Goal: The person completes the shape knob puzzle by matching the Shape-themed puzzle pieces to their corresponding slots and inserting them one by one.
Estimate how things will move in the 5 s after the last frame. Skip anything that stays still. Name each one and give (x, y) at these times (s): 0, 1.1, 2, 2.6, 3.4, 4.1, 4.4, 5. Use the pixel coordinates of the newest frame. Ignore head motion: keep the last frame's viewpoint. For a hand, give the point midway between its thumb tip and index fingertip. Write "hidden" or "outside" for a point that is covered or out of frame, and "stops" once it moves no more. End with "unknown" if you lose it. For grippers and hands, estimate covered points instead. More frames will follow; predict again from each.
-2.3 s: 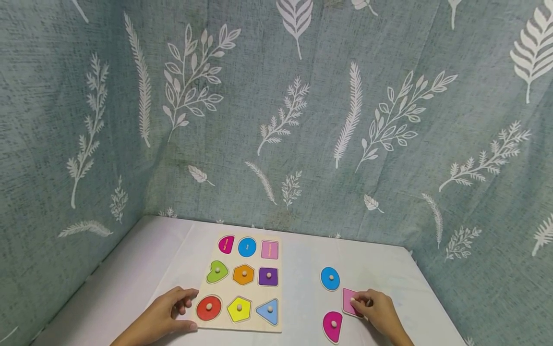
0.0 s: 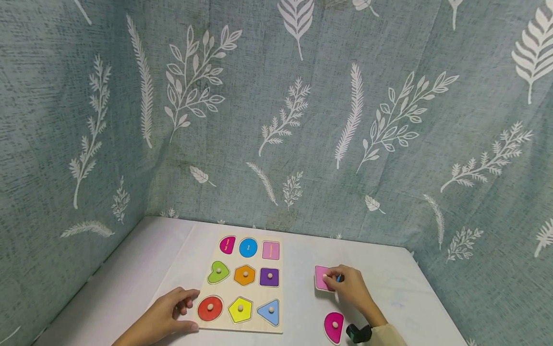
pink square puzzle piece: (325, 279) (311, 266) (293, 257) (284, 254) (271, 250) stops
right hand: (317, 277) (302, 264) (286, 254) (277, 253) (264, 250) stops

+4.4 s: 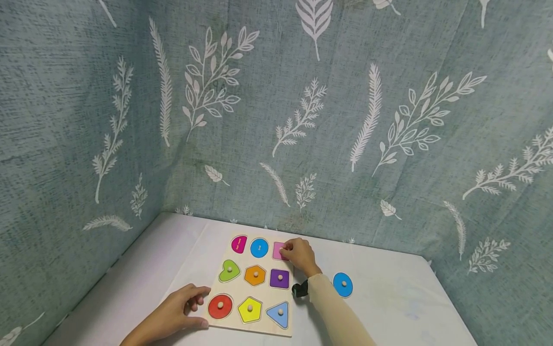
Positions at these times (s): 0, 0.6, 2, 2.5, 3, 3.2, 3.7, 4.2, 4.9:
right hand: (275, 250) (274, 251) (320, 288) (335, 308) (341, 300) (340, 294) (337, 290) (335, 289) (336, 283)

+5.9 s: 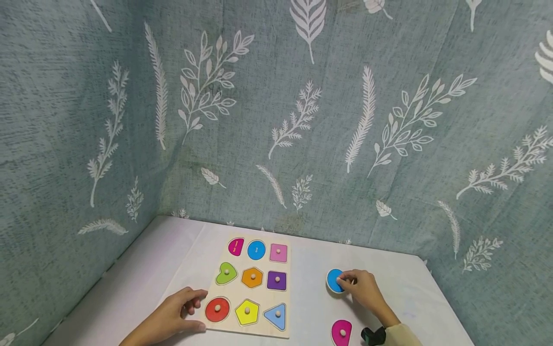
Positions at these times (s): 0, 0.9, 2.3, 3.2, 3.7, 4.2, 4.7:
blue oval puzzle piece: (336, 281) (322, 273) (296, 257) (277, 253) (267, 253) (258, 252) (257, 250)
right hand: (330, 279) (316, 272) (291, 258) (272, 253) (261, 252) (253, 251) (251, 250)

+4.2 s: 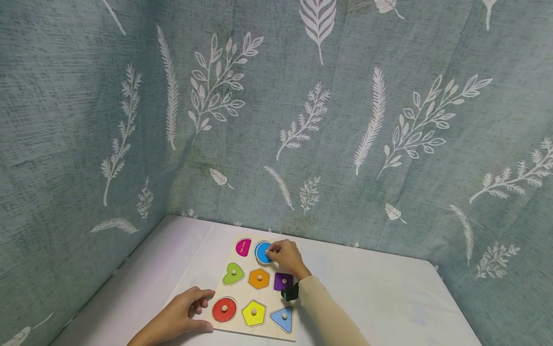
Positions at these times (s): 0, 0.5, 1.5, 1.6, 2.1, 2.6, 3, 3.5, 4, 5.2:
right hand: (260, 252) (258, 251) (261, 251) (265, 252) (288, 260) (312, 279) (327, 302) (347, 325) (357, 344) (351, 343)

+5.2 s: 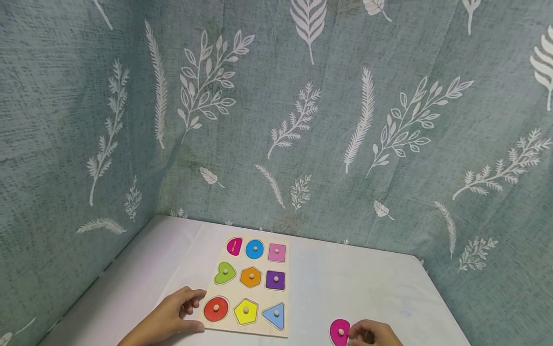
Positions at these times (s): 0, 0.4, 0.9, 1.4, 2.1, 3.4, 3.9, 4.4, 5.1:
magenta semicircle puzzle piece: (340, 333) (340, 332) (339, 332) (338, 327) (328, 314) (298, 283) (280, 274) (268, 267) (253, 258)
right hand: (342, 338) (336, 332) (333, 331) (332, 326) (321, 312) (291, 282) (274, 272) (261, 267) (247, 257)

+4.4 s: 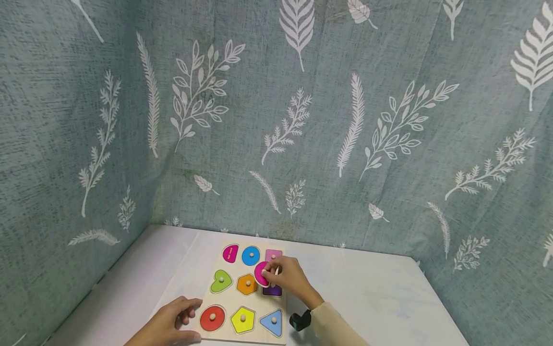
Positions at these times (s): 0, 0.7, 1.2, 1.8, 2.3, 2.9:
magenta semicircle puzzle piece: (264, 273) (249, 264) (240, 259) (234, 256) stops
right hand: (257, 273) (243, 264) (235, 258) (228, 256) (227, 256) (225, 252)

